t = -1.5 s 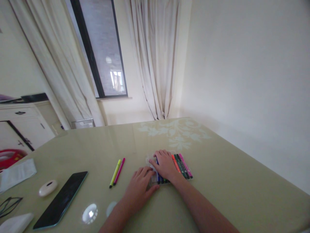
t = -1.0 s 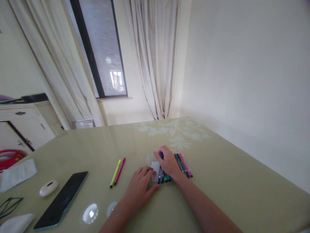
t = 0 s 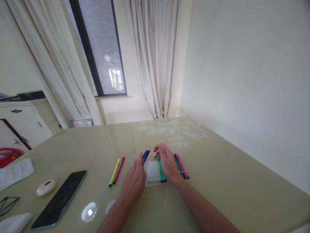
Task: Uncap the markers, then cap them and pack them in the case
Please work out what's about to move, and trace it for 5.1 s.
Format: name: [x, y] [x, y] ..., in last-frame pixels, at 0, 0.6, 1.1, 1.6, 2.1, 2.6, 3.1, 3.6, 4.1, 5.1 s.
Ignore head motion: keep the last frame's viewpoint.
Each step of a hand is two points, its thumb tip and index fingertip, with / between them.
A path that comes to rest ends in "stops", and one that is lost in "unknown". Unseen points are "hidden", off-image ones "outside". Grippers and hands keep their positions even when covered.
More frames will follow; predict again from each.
pair of dark blue and purple markers: [144, 159] [128, 163] [124, 166] [119, 170] stops
light blue marker: [164, 175] [164, 175] [164, 175] [164, 175] [153, 176] [129, 161] [123, 171] stops
bright green marker: [160, 170] [160, 170] [160, 170] [161, 168] [155, 164] [143, 164] [132, 164] stops
maroon marker: hidden hidden hidden hidden hidden [169, 171] [169, 171] [169, 170] [158, 169] hidden
red marker: hidden hidden hidden hidden hidden [172, 173] [172, 173] [172, 173] [162, 171] [131, 166]
left hand: [140, 168]/[142, 154] [126, 167]/[124, 161] [132, 164]/[133, 156] [157, 183]/[156, 174] [156, 178]/[154, 164] [123, 169]/[126, 161] [157, 188]/[156, 172] [156, 184]/[155, 173] [155, 179]/[153, 164] [130, 165]/[126, 158]
right hand: [160, 146]/[156, 151] [155, 154]/[157, 158] [154, 156]/[157, 158] [155, 154]/[156, 155] [152, 151]/[155, 160] [166, 145]/[165, 153] [160, 150]/[164, 156] [162, 146]/[165, 153] [162, 144]/[163, 156] [167, 146]/[168, 154]

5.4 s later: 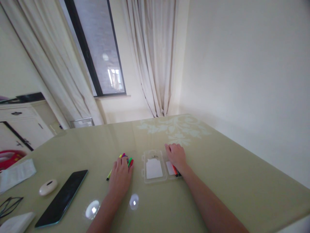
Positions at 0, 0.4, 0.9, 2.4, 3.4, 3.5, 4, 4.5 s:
red marker: [131, 164] [132, 163] [127, 170] stops
orange marker: [174, 170] [174, 170] [174, 170] [159, 158] [155, 170] [153, 168] [133, 162] [133, 161]
dark green marker: hidden hidden hidden [165, 170] hidden hidden [138, 164] [135, 163]
left hand: [131, 164]/[129, 161] [131, 164]/[132, 159] [158, 182]/[161, 175] [155, 179]/[148, 156] [156, 176]/[158, 165] [152, 173]/[154, 165] [133, 172]/[133, 170] [129, 169]/[131, 166]
right hand: [166, 145]/[168, 152] [166, 145]/[168, 152] [164, 146]/[167, 152] [173, 139]/[171, 153] [157, 151]/[158, 164] [156, 149]/[156, 161] [176, 136]/[175, 147] [171, 143]/[174, 152]

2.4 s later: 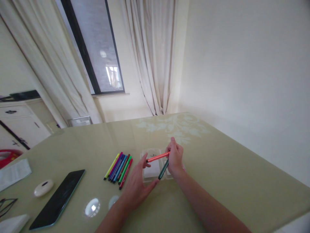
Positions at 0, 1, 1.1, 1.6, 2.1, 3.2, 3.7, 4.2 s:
orange marker: [157, 157] [153, 169] [152, 167] [131, 162] [131, 161] [124, 161] stops
dark green marker: [164, 169] hidden hidden [136, 163] [133, 162] [129, 159] stops
black marker: hidden [177, 163] [177, 163] [177, 163] [177, 163] [178, 168] [152, 161] [134, 161]
pink marker: [180, 164] [180, 164] [180, 164] [180, 164] [180, 164] [181, 169] [152, 166] [136, 163]
left hand: [154, 178]/[146, 155] [154, 175]/[157, 164] [150, 172]/[152, 164] [131, 171]/[131, 169] [127, 168]/[129, 165] [155, 180]/[157, 171] [153, 173]/[152, 159] [127, 169]/[132, 160]
right hand: [172, 137]/[170, 151] [156, 151]/[157, 164] [155, 148]/[155, 161] [175, 134]/[174, 146] [170, 141]/[173, 150] [164, 144]/[173, 151] [152, 146]/[155, 157] [159, 156]/[156, 151]

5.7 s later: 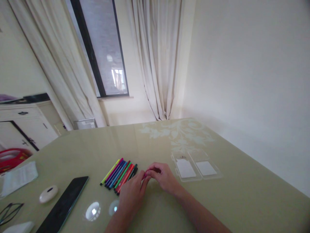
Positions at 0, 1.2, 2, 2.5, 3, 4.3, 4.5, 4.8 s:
black marker: [134, 172] [134, 172] [138, 172] [140, 173] [147, 173] [145, 170] [149, 179] [145, 180]
pink marker: [145, 175] [148, 188] [148, 188] [148, 188] [149, 177] stops
left hand: [147, 176]/[145, 181] [139, 174]/[139, 173] [138, 173]/[139, 172] [144, 179]/[142, 172] [150, 176]/[146, 178] [149, 176]/[145, 167] [150, 179]/[149, 175] [150, 178]/[149, 179]
right hand: [146, 172]/[146, 174] [165, 159]/[162, 157] [165, 158]/[162, 155] [161, 158]/[158, 157] [157, 161]/[154, 160] [164, 159]/[161, 158] [162, 163]/[159, 162] [164, 161]/[161, 160]

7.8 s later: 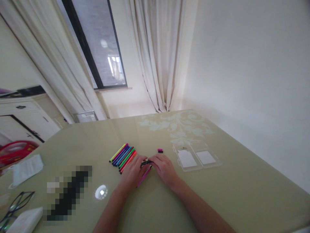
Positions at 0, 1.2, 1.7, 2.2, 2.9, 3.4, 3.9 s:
red marker: [128, 161] [128, 161] [128, 161] [128, 161] [128, 161] [128, 156] [140, 157]
orange marker: [129, 161] [132, 154] [136, 156] [146, 162] [135, 170] stops
dark green marker: [146, 162] [139, 171] stops
left hand: [147, 164]/[147, 161] [134, 157]/[134, 160] [136, 158]/[136, 159] [148, 164]/[147, 163] [138, 158]/[135, 157] [132, 156]/[133, 157] [139, 159]/[139, 159]
right hand: [151, 163]/[147, 161] [162, 155]/[160, 154] [158, 155]/[155, 150] [150, 162]/[148, 161] [164, 148]/[161, 147] [163, 143]/[162, 147] [155, 158]/[148, 151]

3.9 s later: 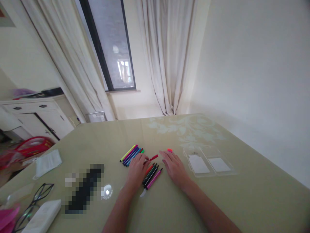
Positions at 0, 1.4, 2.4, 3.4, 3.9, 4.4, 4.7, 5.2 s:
bright green marker: [142, 153] [144, 153] [156, 162] [147, 165] stops
maroon marker: [136, 157] [136, 157] [136, 157] [141, 151] [142, 154] [157, 160] [155, 165] [141, 159]
red marker: [152, 159] [148, 168] stops
bright green marker cap: hidden hidden [158, 162] [170, 159] stops
maroon marker cap: hidden hidden hidden hidden hidden [163, 159] [168, 157] [176, 153]
left hand: [148, 160]/[148, 161] [143, 159]/[142, 160] [157, 166]/[155, 163] [142, 158]/[142, 159] [136, 158]/[136, 160] [155, 163]/[154, 163] [158, 168]/[155, 168] [144, 158]/[141, 156]
right hand: [164, 161]/[158, 153] [170, 158]/[169, 158] [160, 164]/[158, 163] [171, 159]/[169, 159] [172, 157]/[169, 157] [162, 162]/[160, 160] [159, 168]/[155, 167] [175, 152]/[171, 150]

